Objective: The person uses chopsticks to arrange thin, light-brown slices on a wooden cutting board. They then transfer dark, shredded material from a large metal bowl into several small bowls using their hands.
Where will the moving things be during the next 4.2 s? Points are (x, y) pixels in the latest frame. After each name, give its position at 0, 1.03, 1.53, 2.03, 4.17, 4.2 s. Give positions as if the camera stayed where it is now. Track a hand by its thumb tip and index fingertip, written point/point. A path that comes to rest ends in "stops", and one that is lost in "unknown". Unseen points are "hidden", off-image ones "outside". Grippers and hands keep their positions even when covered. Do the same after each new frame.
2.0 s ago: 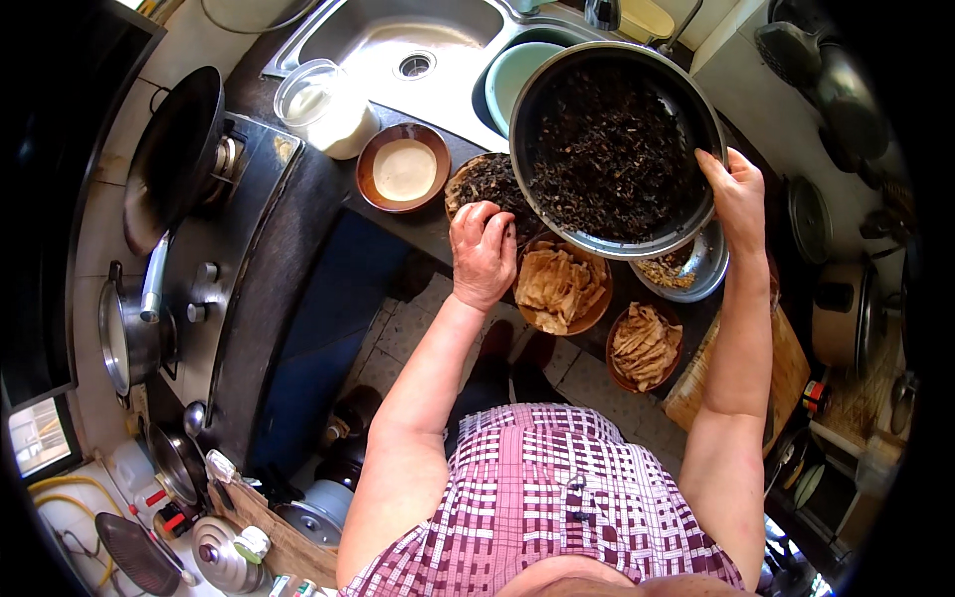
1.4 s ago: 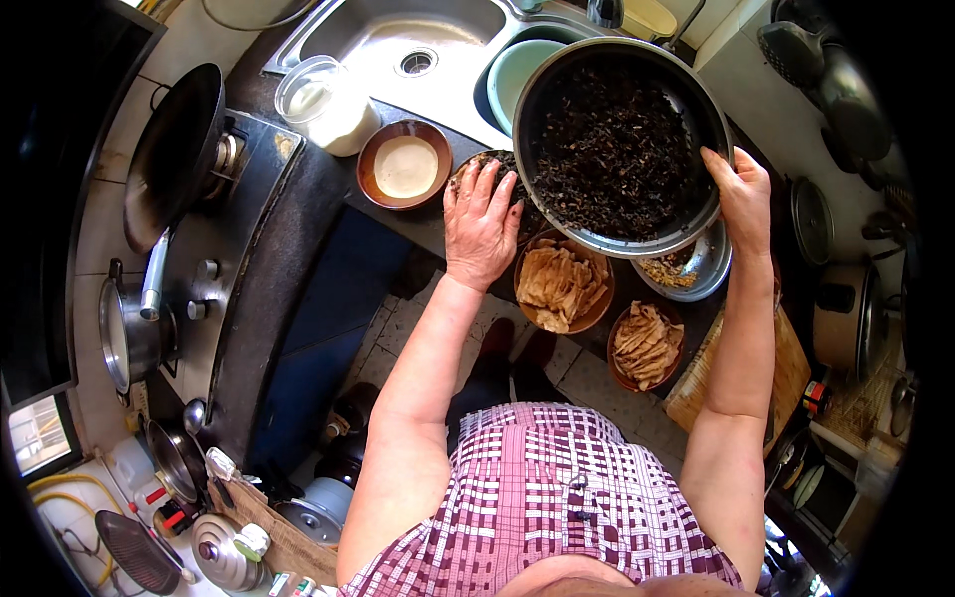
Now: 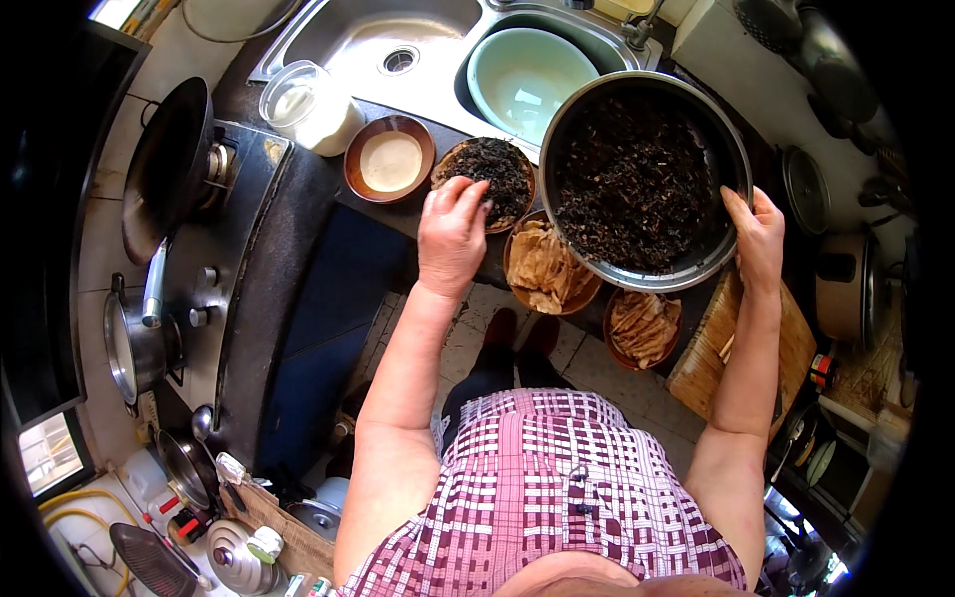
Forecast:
large metal bowl of dark shredded vegetables: (646, 181) (653, 195) (658, 203) (656, 213) (648, 209) (649, 209)
left hand: (484, 205)/(485, 183) (497, 188)/(496, 166) (494, 182)/(498, 163) (520, 181)/(514, 159) (584, 251)/(608, 224) (580, 250)/(604, 223)
right hand: (725, 189)/(718, 185) (733, 210)/(726, 209) (737, 217)/(732, 217) (736, 226)/(732, 222) (722, 229)/(718, 222) (723, 230)/(719, 223)

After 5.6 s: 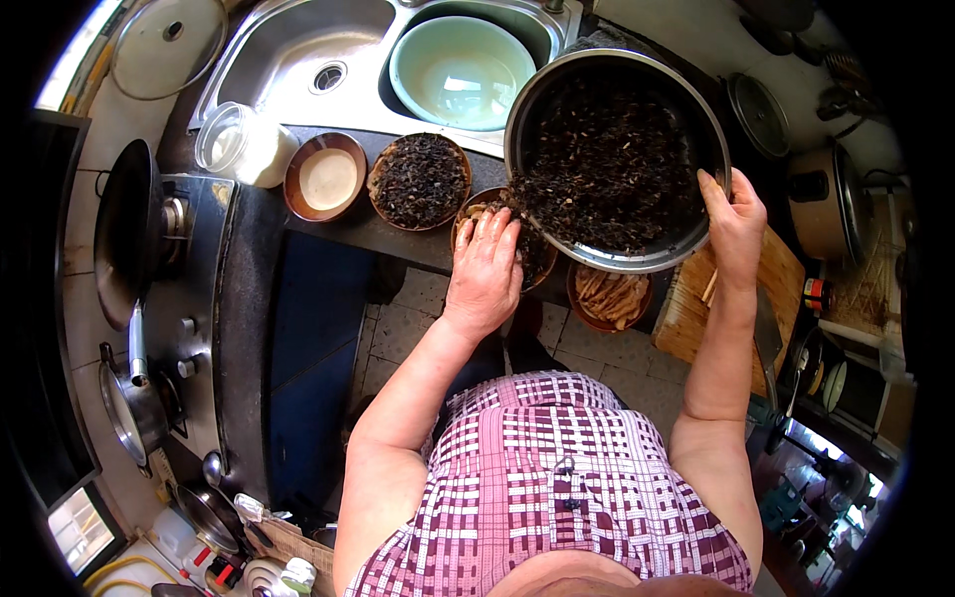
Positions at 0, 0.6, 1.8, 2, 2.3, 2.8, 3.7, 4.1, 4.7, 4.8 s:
large metal bowl of dark shredded vegetables: (616, 160) (618, 167) (614, 166) (599, 175) (582, 179) (574, 172) (599, 168) (588, 164) (561, 168) (557, 172)
left hand: (509, 261)/(515, 221) (508, 261)/(514, 238) (499, 271)/(510, 249) (498, 275)/(506, 258) (510, 274)/(510, 249) (523, 241)/(535, 201) (495, 272)/(511, 245) (495, 277)/(507, 256) (501, 285)/(503, 270) (498, 283)/(500, 267)
right hand: (701, 173)/(696, 167) (702, 179)/(699, 169) (698, 173)/(700, 161) (689, 179)/(690, 165) (672, 178)/(676, 159) (662, 176)/(665, 158) (686, 169)/(688, 153) (682, 169)/(686, 146) (662, 164)/(661, 128) (659, 163)/(660, 130)

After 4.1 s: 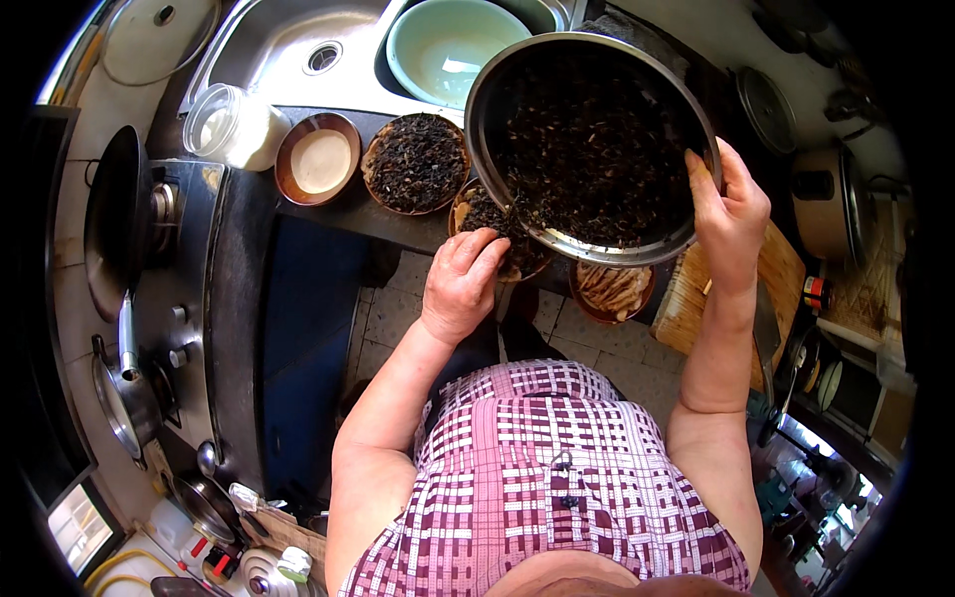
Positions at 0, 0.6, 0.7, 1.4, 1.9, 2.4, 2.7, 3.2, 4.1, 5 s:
large metal bowl of dark shredded vegetables: (592, 149) (565, 152) (561, 156) (592, 143) (544, 154) (548, 139) (558, 126) (445, 78) (416, 75) (440, 74)
left hand: (492, 263)/(505, 242) (498, 272)/(501, 257) (496, 269)/(498, 254) (489, 272)/(504, 253) (484, 276)/(497, 259) (489, 265)/(495, 254) (490, 263)/(489, 250) (412, 203)/(403, 188) (463, 141)/(424, 111) (399, 161)/(402, 142)
right hand: (690, 160)/(696, 136) (671, 153)/(672, 116) (668, 152)/(671, 118) (692, 144)/(700, 113) (648, 143)/(650, 107) (650, 123)/(649, 88) (660, 111)/(659, 84) (537, 35)/(529, 11) (503, 30)/(496, 3) (525, 29)/(518, 5)

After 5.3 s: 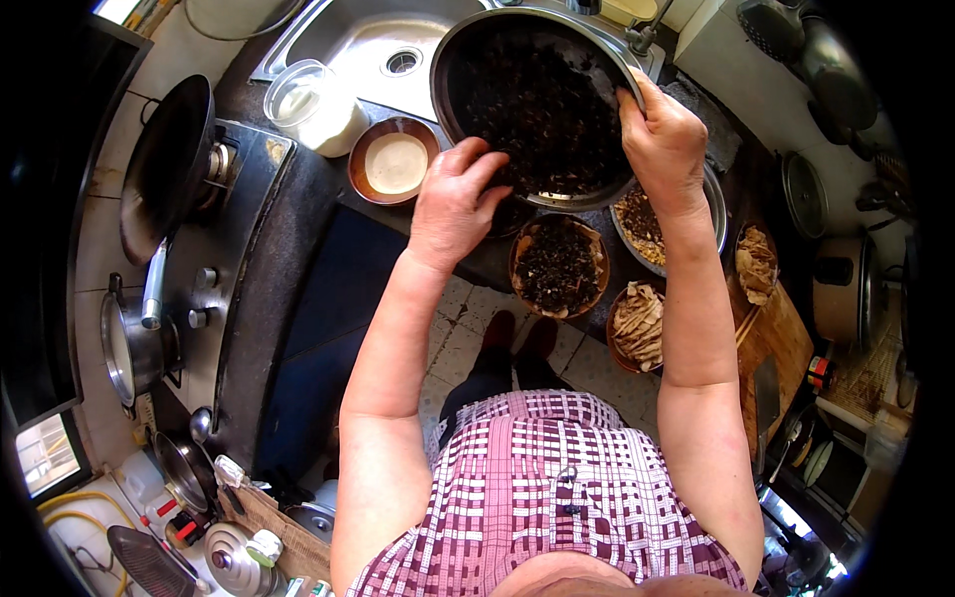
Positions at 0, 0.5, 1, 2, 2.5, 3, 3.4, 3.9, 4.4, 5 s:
large metal bowl of dark shredded vegetables: (537, 109) (563, 104) (573, 103) (586, 100) (578, 104) (556, 107) (594, 124) (730, 258) (734, 299) (729, 302)
left hand: (498, 184)/(501, 162) (495, 190)/(490, 176) (502, 195)/(507, 180) (517, 196)/(523, 183) (482, 195)/(483, 184) (469, 182)/(471, 165) (467, 162)/(467, 153) (578, 261)/(585, 253) (664, 333)/(686, 300) (673, 325)/(690, 299)
right hand: (622, 90)/(621, 66) (645, 95)/(645, 71) (658, 96)/(659, 77) (672, 97)/(675, 78) (665, 99)/(667, 78) (641, 98)/(644, 77) (689, 127)/(687, 112) (799, 307)/(806, 287) (782, 338)/(798, 322) (777, 333)/(792, 318)

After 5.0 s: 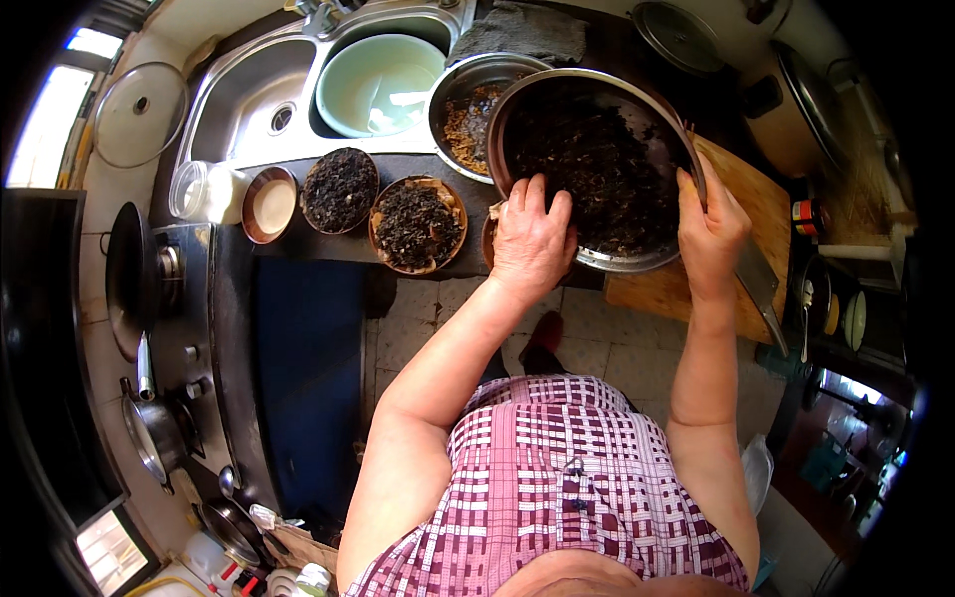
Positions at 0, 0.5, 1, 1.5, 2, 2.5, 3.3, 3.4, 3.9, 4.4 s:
large metal bowl of dark shredded vegetables: (595, 170) (594, 171) (606, 163) (628, 161) (624, 161) (610, 163) (591, 158) (594, 164) (566, 181) (581, 174)
left hand: (569, 228)/(566, 192) (552, 241)/(559, 214) (533, 253)/(543, 229) (537, 239)/(542, 216) (548, 249)/(552, 233) (542, 259)/(546, 238) (528, 272)/(537, 256) (524, 275)/(533, 259) (530, 265)/(537, 244) (555, 246)/(557, 217)
right hand: (681, 174)/(687, 147) (681, 171)/(687, 145) (688, 171)/(695, 146) (706, 172)/(715, 148) (706, 174)/(714, 147) (698, 178)/(706, 147) (684, 175)/(685, 133) (692, 181)/(693, 142) (674, 205)/(667, 158) (676, 183)/(680, 144)

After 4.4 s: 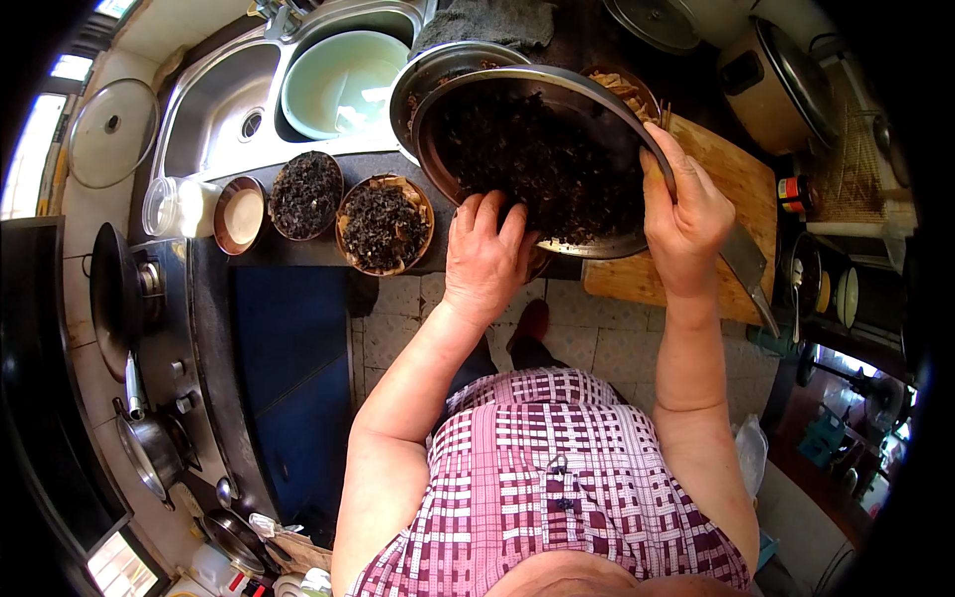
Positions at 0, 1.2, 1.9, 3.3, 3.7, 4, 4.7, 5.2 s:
large metal bowl of dark shredded vegetables: (543, 161) (553, 152) (558, 142) (583, 134) (578, 138) (580, 136) (565, 163) (567, 162)
left hand: (525, 236)/(524, 206) (518, 224)/(508, 181) (521, 236)/(515, 195) (518, 236)/(522, 215) (528, 243)/(535, 221) (523, 248)/(531, 224) (502, 271)/(515, 251) (485, 263)/(491, 248)
right hand: (648, 164)/(649, 122) (652, 150)/(655, 114) (652, 143)/(658, 112) (674, 143)/(682, 115) (671, 144)/(679, 116) (676, 146)/(683, 116) (666, 170)/(671, 133) (668, 167)/(675, 132)

